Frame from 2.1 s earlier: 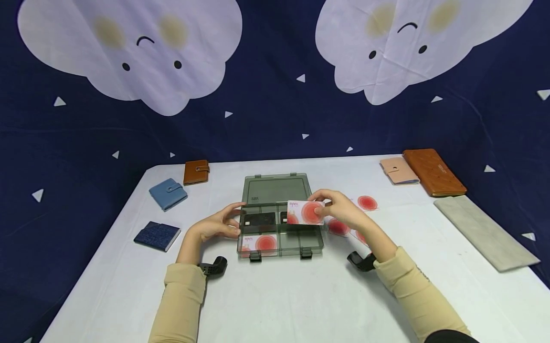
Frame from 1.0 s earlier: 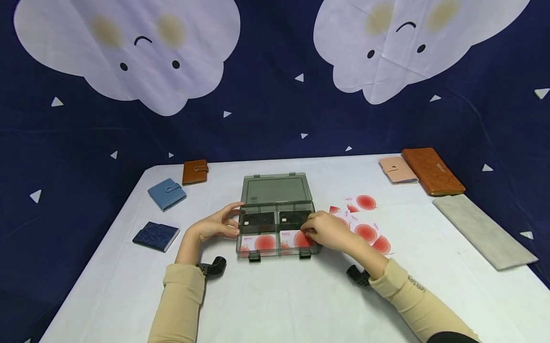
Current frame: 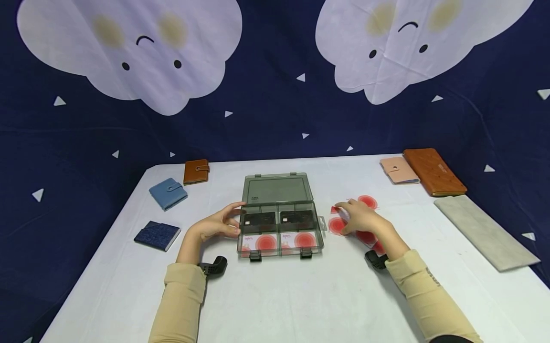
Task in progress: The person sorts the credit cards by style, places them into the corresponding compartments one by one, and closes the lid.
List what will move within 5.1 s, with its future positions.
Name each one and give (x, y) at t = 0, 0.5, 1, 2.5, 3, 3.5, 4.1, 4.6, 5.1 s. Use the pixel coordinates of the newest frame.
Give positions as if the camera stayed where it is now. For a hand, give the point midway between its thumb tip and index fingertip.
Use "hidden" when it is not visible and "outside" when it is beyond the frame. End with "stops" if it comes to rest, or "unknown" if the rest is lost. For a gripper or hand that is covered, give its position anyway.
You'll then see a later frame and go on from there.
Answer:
white card with red circle: (340, 220) (344, 215) (323, 200) (259, 242) stops
right hand: (339, 220) (343, 207) (327, 189) (268, 234) (273, 231) (329, 199) (363, 204) (367, 205) (366, 199)

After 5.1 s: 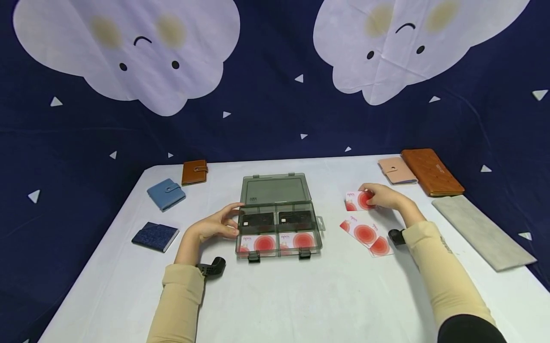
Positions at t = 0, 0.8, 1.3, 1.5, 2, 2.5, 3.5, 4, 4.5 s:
white card with red circle: (360, 200) (319, 203) (298, 227) (298, 238) (297, 239) stops
white card with red circle: (358, 230) (358, 230) (358, 230) (358, 230) (358, 230) (358, 230) (359, 229) (355, 221) (302, 217)
right hand: (364, 199) (327, 198) (305, 221) (304, 229) (304, 235) (310, 231) (366, 234) (361, 220) (310, 215)

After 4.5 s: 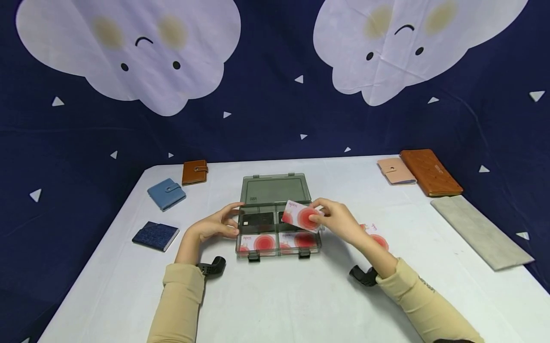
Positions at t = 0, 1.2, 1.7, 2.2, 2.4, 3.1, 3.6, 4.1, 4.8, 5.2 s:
white card with red circle: (302, 216) (257, 242) stops
white card with red circle: (376, 238) (376, 238) (376, 238) (376, 238) (368, 235) (358, 232) (340, 204) (299, 230) (297, 240) (297, 240)
right hand: (310, 215) (272, 236) (288, 228) (347, 229) (366, 239) (363, 236) (348, 204) (307, 224) (305, 201) (306, 180)

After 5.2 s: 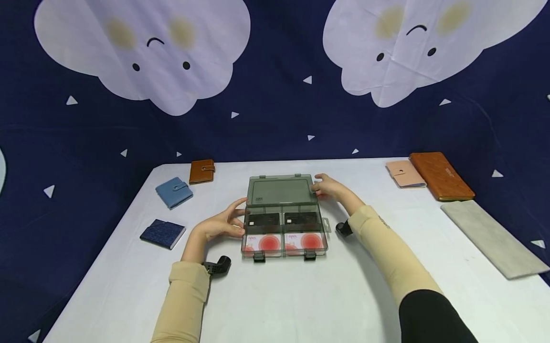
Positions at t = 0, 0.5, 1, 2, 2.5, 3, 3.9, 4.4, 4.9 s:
translucent gray lidded card box: (283, 216) (283, 210) (283, 226) stops
left hand: (246, 215) (244, 213) (248, 200) (264, 257) (264, 258) (264, 258) (274, 245) (271, 245) (268, 247)
right hand: (313, 181) (313, 166) (312, 200) (307, 264) (305, 263) (304, 249) (312, 247) stops

